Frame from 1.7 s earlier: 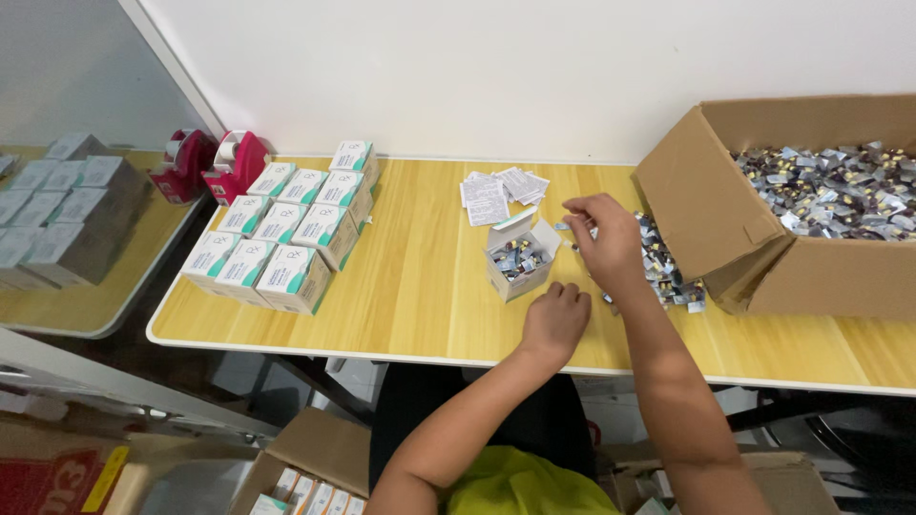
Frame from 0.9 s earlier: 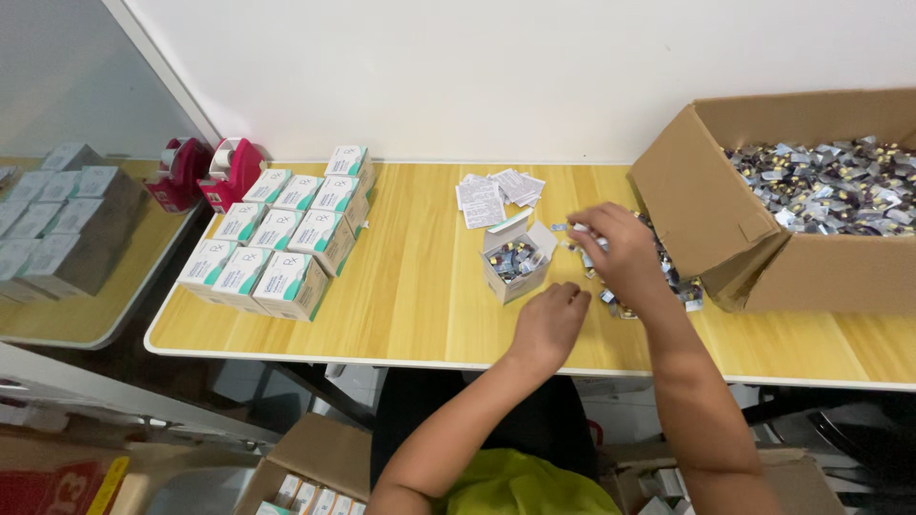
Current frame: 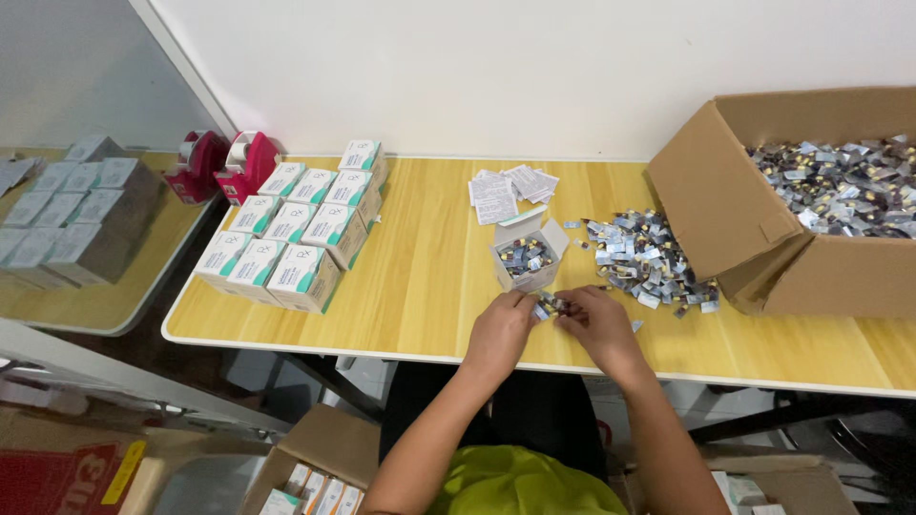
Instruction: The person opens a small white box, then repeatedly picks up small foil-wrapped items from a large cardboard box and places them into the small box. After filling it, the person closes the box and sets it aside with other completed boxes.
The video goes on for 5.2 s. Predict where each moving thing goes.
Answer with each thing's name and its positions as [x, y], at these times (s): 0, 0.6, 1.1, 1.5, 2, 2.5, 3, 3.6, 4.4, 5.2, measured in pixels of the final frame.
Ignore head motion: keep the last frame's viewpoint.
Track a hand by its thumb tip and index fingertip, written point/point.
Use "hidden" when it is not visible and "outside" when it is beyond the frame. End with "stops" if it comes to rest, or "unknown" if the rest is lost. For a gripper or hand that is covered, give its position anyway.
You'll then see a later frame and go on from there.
left hand: [537, 320]/[534, 302] [526, 284]/[533, 256] [535, 322]/[535, 312] [513, 282]/[519, 260] [536, 324]/[539, 316] [534, 291]/[537, 268] [541, 320]/[542, 315] [543, 303]/[549, 286] [593, 288]/[595, 272] [520, 264]/[522, 238]
right hand: [557, 321]/[557, 296] [561, 246]/[568, 234] [577, 293]/[577, 290] [563, 264]/[562, 254] [575, 267]/[578, 260] [564, 290]/[556, 278] [575, 256]/[578, 251] [567, 313]/[564, 303] [630, 337]/[626, 318] [574, 211]/[573, 202]

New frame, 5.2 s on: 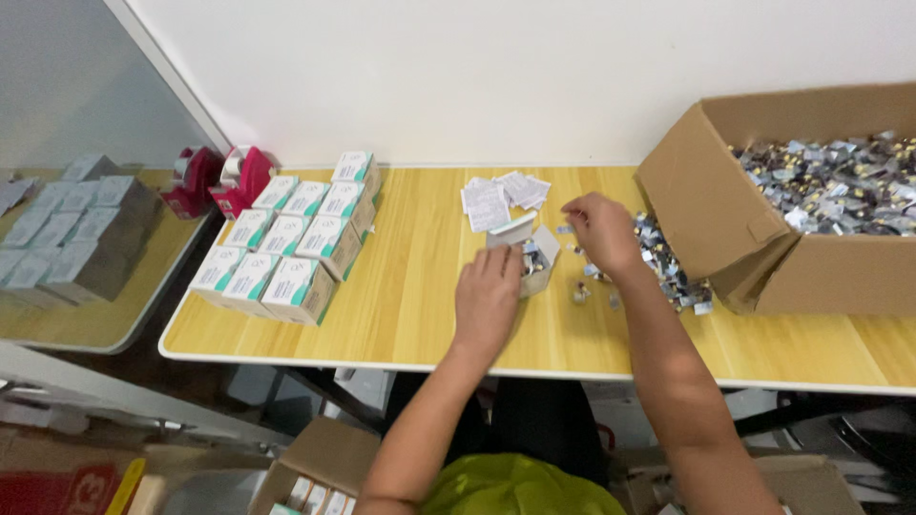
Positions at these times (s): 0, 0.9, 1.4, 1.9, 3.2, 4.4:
left hand: [514, 271]/[516, 245] [569, 334]/[573, 326] [548, 289]/[552, 273] [580, 313]/[578, 309] [567, 338]/[577, 314] [512, 287]/[504, 260]
right hand: [567, 217]/[566, 209] [545, 240]/[547, 229] [571, 252]/[565, 242] [581, 217]/[580, 211] [619, 275]/[618, 264] [568, 271]/[571, 261]

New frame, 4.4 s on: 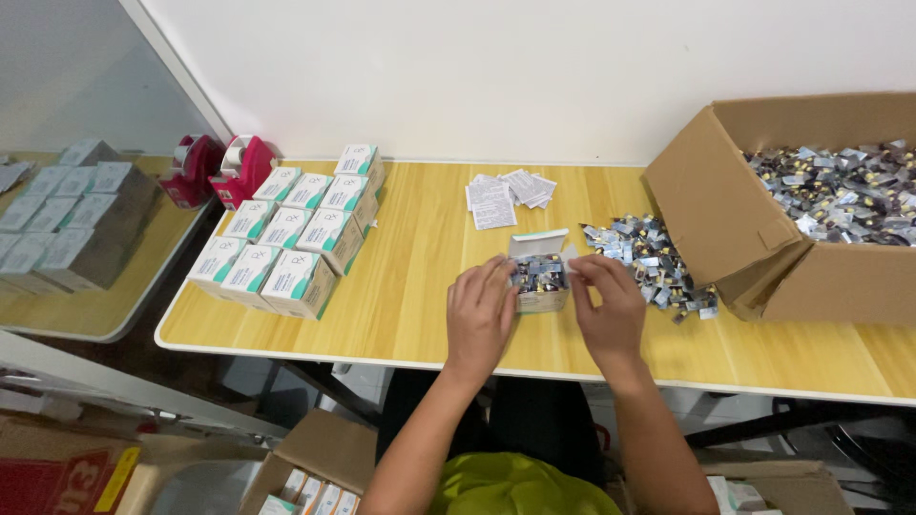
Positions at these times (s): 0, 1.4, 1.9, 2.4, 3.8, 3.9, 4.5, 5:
small white and teal box: [538, 278] [530, 280] [533, 291] [528, 290] [372, 171] [363, 164] [293, 153] [302, 142]
left hand: [515, 289]/[508, 262] [525, 276]/[517, 249] [546, 311]/[526, 259] [548, 312]/[526, 260] [421, 169]/[414, 152] [414, 156]/[404, 143] [349, 152]/[334, 129] [313, 120]/[293, 115]
right hand: [572, 274]/[575, 264] [548, 283]/[563, 252] [557, 289]/[546, 262] [548, 291]/[551, 284] [528, 302]/[527, 276] [525, 304]/[521, 277] [517, 305]/[513, 280] [519, 309]/[515, 287]

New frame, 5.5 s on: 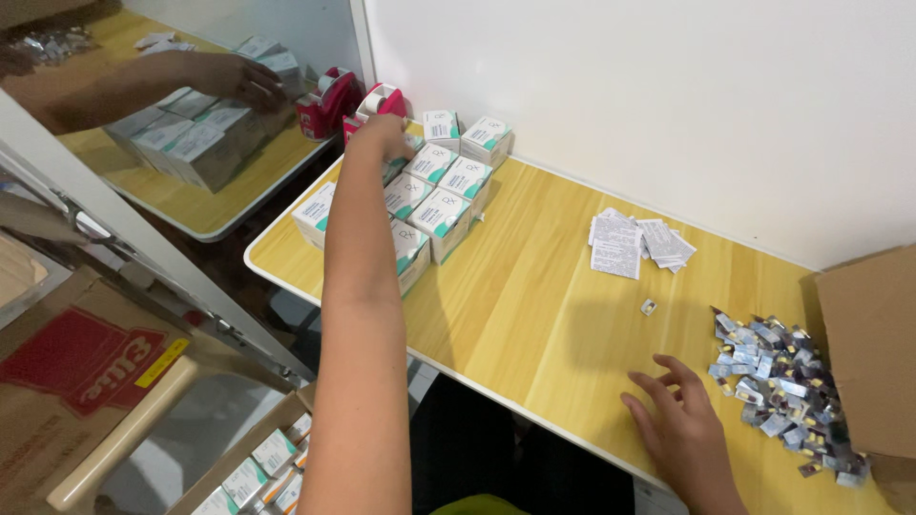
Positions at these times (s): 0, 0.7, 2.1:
left hand: [411, 159]/[404, 127] [499, 141]/[476, 107] [483, 142]/[462, 114]

